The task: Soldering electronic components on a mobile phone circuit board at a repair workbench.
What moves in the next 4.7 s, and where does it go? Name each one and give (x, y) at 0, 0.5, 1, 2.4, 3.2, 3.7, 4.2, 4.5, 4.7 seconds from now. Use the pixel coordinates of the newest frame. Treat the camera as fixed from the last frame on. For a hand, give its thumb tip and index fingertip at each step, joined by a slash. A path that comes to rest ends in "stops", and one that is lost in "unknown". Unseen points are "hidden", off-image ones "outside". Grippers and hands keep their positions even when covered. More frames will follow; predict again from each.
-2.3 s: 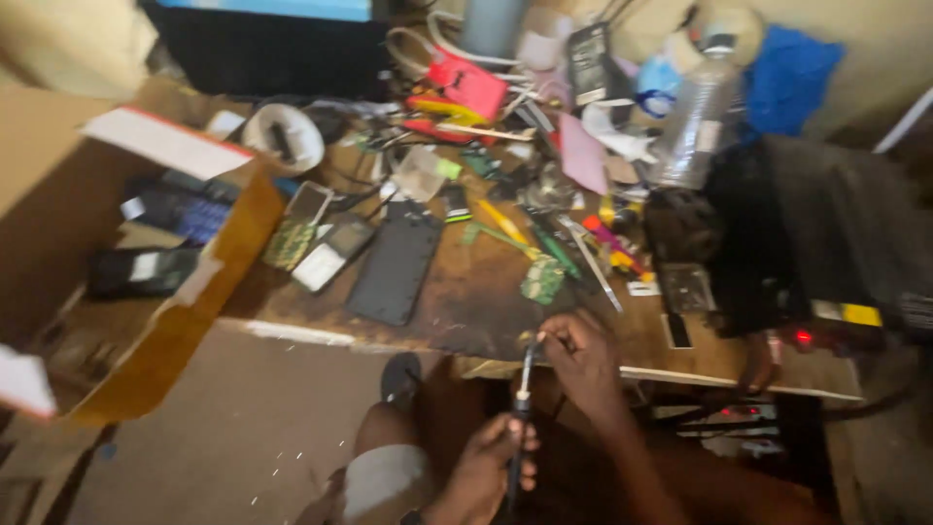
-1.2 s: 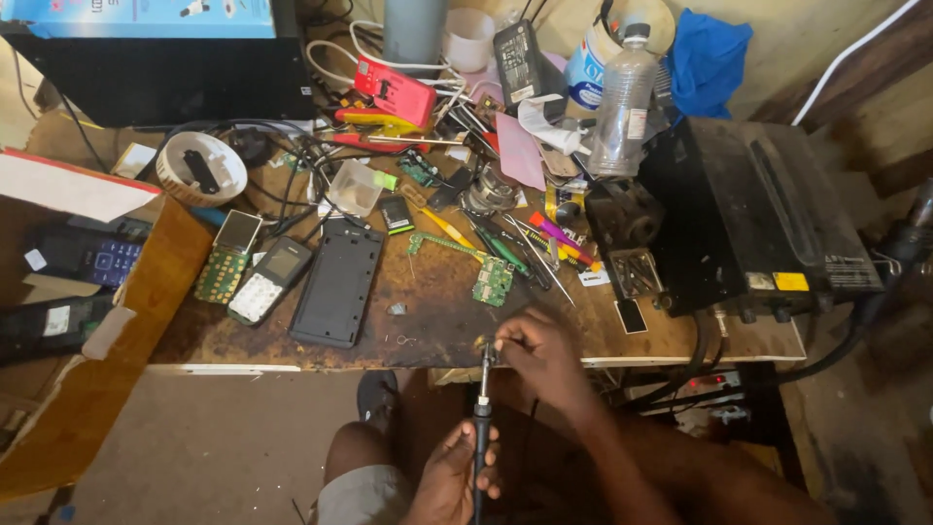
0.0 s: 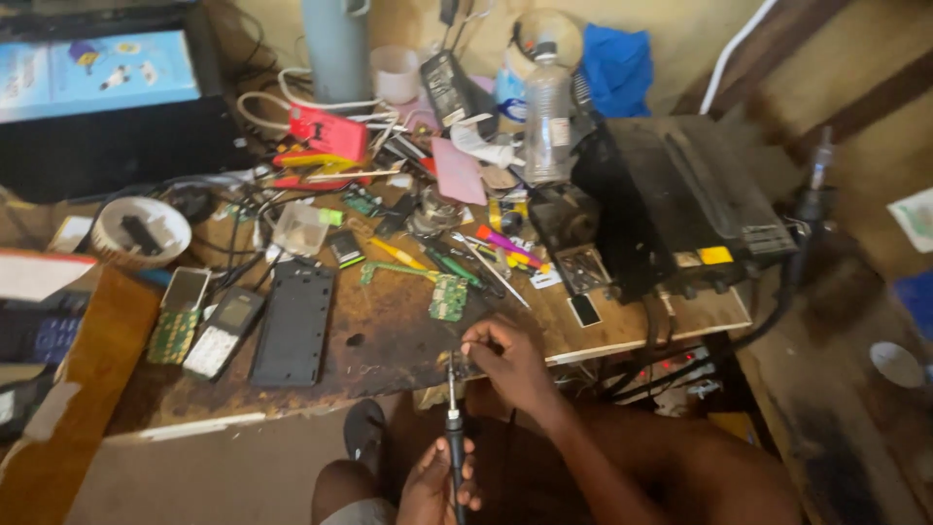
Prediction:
black-handled soldering iron: (455, 439) (450, 446) (449, 452) (496, 355) (625, 315) (666, 314) (625, 323) stops
green phone circuit board with long narrow arm: (445, 292) (445, 292) (445, 292) (445, 292) (445, 292) (449, 304) (434, 283) (422, 267) (427, 269)
thin piece of solder wire: (474, 344) (750, 354) hidden hidden hidden hidden hidden hidden hidden
left hand: (442, 443)/(470, 445) (442, 453)/(460, 447) (439, 453)/(446, 450) (473, 494)/(488, 461) (408, 292)/(410, 260) (403, 289)/(405, 292) (384, 317)/(382, 316) (401, 315)/(389, 312) (399, 319)/(402, 317)
right hand: (467, 346)/(468, 349) (760, 361)/(761, 360) (842, 427)/(831, 423) (524, 379)/(521, 347) (661, 346)/(650, 313) (698, 343)/(675, 309) (654, 351)/(648, 317) (648, 349)/(641, 316) (648, 344)/(642, 317)

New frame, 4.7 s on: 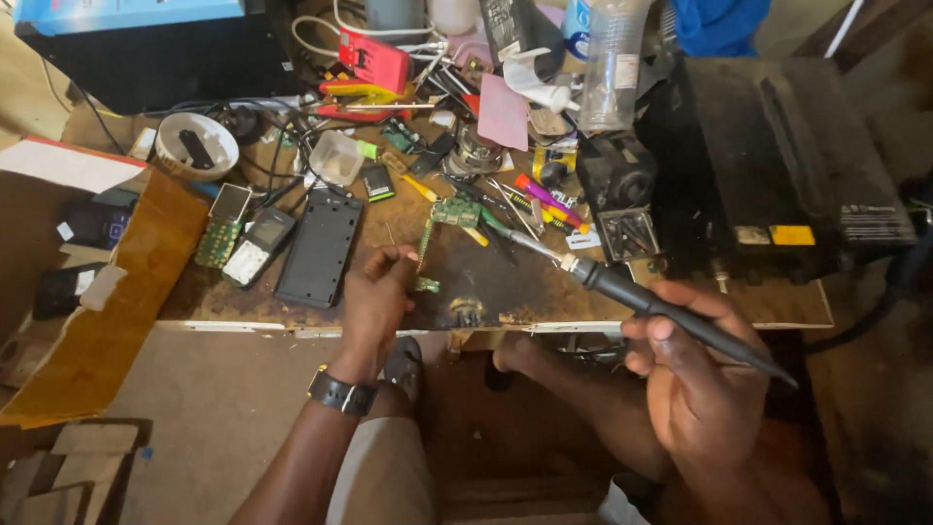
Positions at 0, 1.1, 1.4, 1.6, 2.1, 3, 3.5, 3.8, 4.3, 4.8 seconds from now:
black-handled soldering iron: (636, 296) (588, 300) (568, 295) (559, 300) (565, 303) (607, 284) (605, 282) (581, 274) (544, 305) (439, 293)
green phone circuit board with long narrow arm: (452, 213) (450, 216) (450, 216) (450, 216) (450, 216) (456, 222) (475, 277) stops
left hand: (413, 259)/(417, 258) (361, 298)/(374, 286) (371, 322)/(375, 296) (365, 318)/(378, 288) (370, 312)/(370, 310) (434, 251)/(445, 251) (440, 267)/(443, 278) (400, 321)/(408, 329) (392, 335)/(395, 333) (402, 345)/(400, 341)
right hand: (661, 321)/(664, 290) (630, 329)/(627, 296) (604, 317)/(602, 291) (589, 319)/(586, 294) (591, 321)/(586, 297) (651, 306)/(645, 284) (649, 304)/(640, 281) (617, 310)/(612, 271) (556, 338)/(575, 309) (431, 335)/(427, 306)

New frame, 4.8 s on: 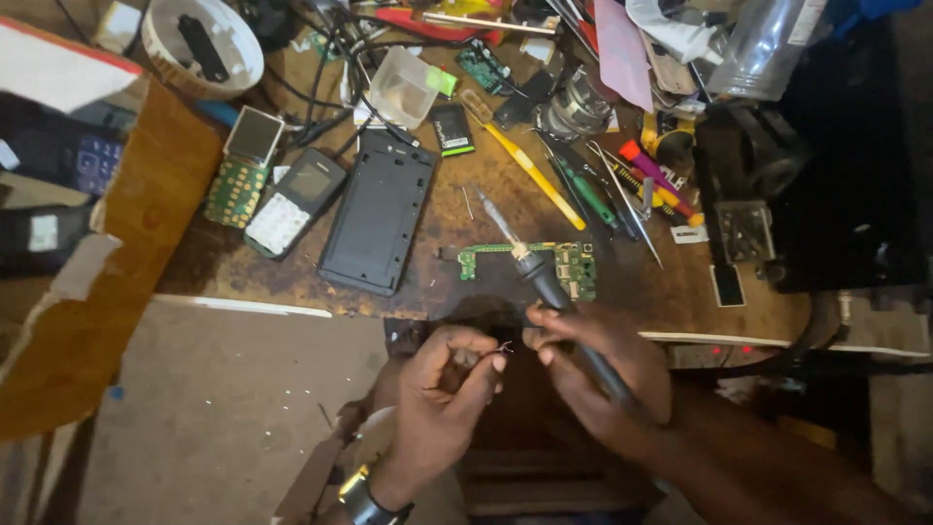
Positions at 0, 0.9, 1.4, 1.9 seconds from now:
black-handled soldering iron: (561, 302) (558, 326) (566, 317) (564, 314)
tiny round microphone component: (503, 349) (533, 375) (529, 373) (529, 382)
left hand: (497, 357)/(494, 351) (526, 384)/(525, 373) (531, 399)/(520, 348) (533, 396)/(524, 380)
right hand: (545, 354)/(545, 318) (550, 382)/(548, 347) (554, 374)/(551, 334) (552, 375)/(556, 336)

